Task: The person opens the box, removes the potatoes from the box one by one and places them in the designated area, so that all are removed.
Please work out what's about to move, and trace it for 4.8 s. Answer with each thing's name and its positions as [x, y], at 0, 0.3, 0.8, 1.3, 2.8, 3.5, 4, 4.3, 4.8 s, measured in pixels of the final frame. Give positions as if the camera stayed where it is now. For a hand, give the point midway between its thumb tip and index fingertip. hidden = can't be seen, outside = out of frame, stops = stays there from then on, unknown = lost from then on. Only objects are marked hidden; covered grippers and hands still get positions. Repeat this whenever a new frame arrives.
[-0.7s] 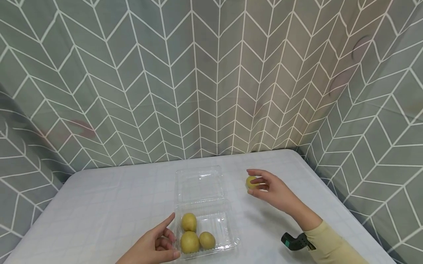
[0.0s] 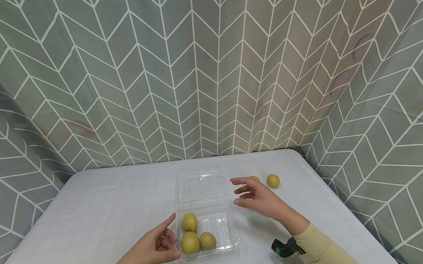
small yellow potato: [208, 241] [208, 241] [208, 241] [208, 241] [206, 234] [208, 228] [209, 223] [212, 217] [221, 206]
right hand: [232, 193] [224, 200] [212, 212] [204, 230] [202, 239] [204, 234] [205, 228] [208, 222] [217, 211]

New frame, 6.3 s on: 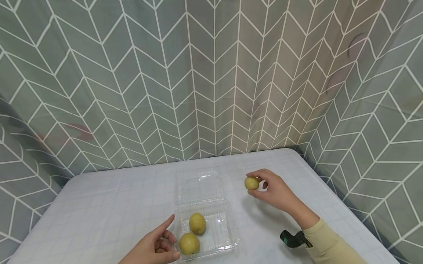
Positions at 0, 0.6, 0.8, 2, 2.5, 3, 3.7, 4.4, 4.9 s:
small yellow potato: [251, 183] [266, 176] [269, 174] [290, 175] stops
right hand: [248, 186] [262, 177] [267, 175] [288, 175] [289, 178] [289, 177] [291, 173] [271, 173] [250, 179]

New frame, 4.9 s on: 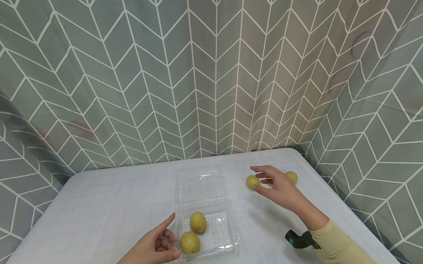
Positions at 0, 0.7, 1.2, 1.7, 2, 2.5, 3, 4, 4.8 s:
right hand: [251, 179] [233, 188] [223, 194] [213, 201] [207, 205] [201, 213] [195, 226] [190, 231] [190, 224]

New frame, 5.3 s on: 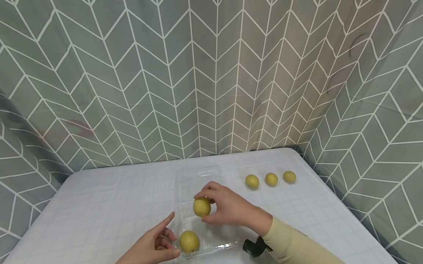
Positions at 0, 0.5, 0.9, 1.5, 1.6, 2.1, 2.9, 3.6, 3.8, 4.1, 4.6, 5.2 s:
oval yellow potato: [202, 208] [213, 200] [222, 199] [242, 198] [244, 199] [252, 207] [256, 210] stops
right hand: [197, 212] [209, 205] [219, 202] [237, 202] [240, 203] [248, 209] [252, 213] [255, 205] [254, 199] [240, 199] [214, 208] [189, 228]

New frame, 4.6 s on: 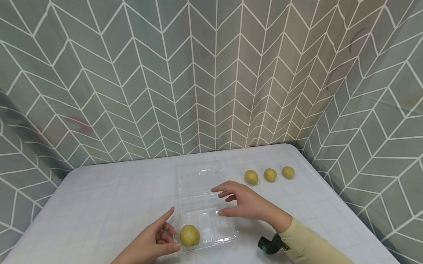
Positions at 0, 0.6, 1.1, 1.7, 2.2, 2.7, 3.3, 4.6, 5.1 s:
round yellow potato: [190, 235] [190, 235] [190, 235] [189, 235] [194, 221] [213, 207] [240, 197] [276, 194] [278, 196]
right hand: [214, 204] [189, 223] [184, 241] [183, 240] [189, 225] [210, 210] [238, 200] [274, 195] [277, 198]

